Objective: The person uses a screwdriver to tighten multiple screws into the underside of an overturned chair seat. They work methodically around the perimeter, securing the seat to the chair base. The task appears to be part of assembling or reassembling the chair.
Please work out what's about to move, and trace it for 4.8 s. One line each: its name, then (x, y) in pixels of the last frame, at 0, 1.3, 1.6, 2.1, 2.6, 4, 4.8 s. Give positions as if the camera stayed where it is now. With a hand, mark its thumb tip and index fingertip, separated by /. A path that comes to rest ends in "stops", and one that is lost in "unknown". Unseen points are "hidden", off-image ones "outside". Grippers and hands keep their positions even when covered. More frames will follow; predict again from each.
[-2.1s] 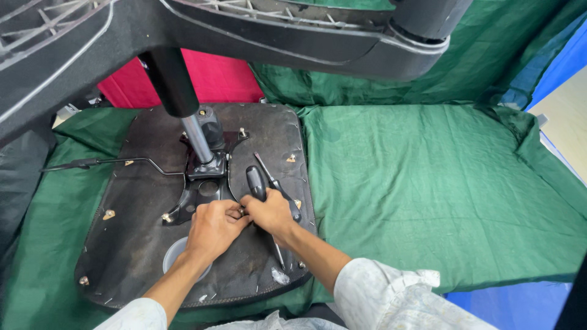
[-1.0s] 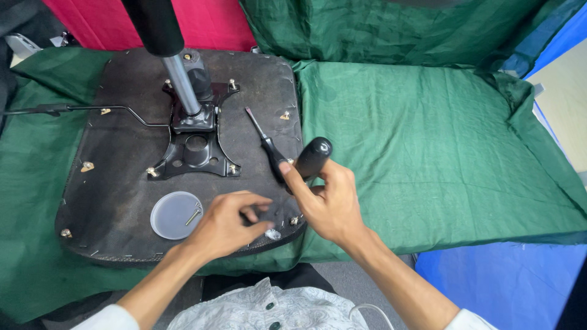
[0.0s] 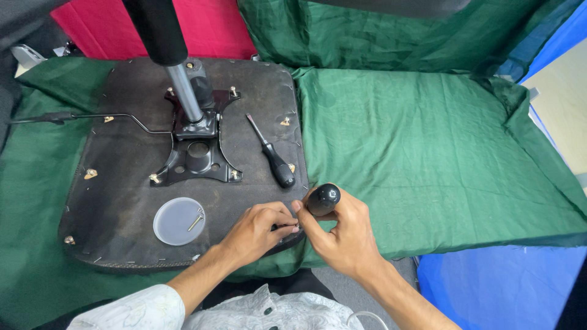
large black-handled screwdriver: (319, 203) (292, 202) (309, 210) (317, 200) (299, 207) (323, 173) (286, 171)
left hand: (295, 231)/(296, 223) (287, 229)/(292, 221) (292, 231)/(292, 225) (293, 231)/(294, 219) (290, 228)/(288, 223) (287, 233)/(287, 219) (269, 178)/(255, 171)
right hand: (297, 206)/(307, 207) (289, 217)/(290, 204) (292, 217)/(300, 208) (302, 215)/(293, 203) (291, 213)/(297, 201) (302, 173)/(308, 179) (275, 173)/(274, 169)

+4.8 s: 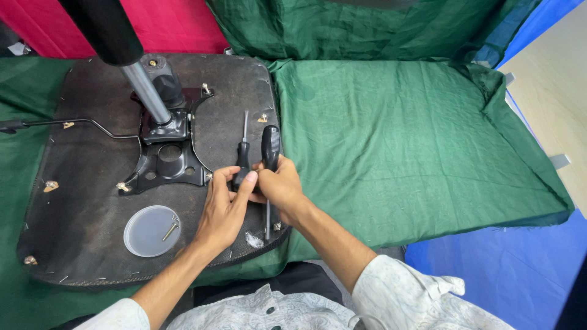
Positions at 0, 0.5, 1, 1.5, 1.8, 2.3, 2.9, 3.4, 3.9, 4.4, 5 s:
large black-handled screwdriver: (270, 170) (294, 140) (293, 129) (278, 124) (286, 113) (286, 120) (278, 129) (281, 113) (289, 117) (299, 102) (296, 88)
small black-handled screwdriver: (243, 152) (257, 136) stops
left hand: (252, 179)/(237, 171) (257, 178)/(255, 163) (277, 171)/(272, 163) (276, 165)/(272, 164) (278, 164)/(272, 159) (274, 166)/(272, 161) (268, 173)/(262, 169) (272, 170)/(268, 164) (271, 173)/(273, 167) (278, 157)/(272, 158) (274, 118)/(273, 101)
right hand: (258, 172)/(257, 168) (281, 140)/(279, 137) (270, 129)/(284, 126) (263, 132)/(276, 122) (277, 125)/(284, 104) (269, 129)/(285, 119) (268, 134)/(277, 123) (271, 128)/(278, 110) (269, 128)/(283, 119) (283, 115)/(295, 100) (286, 94)/(289, 82)

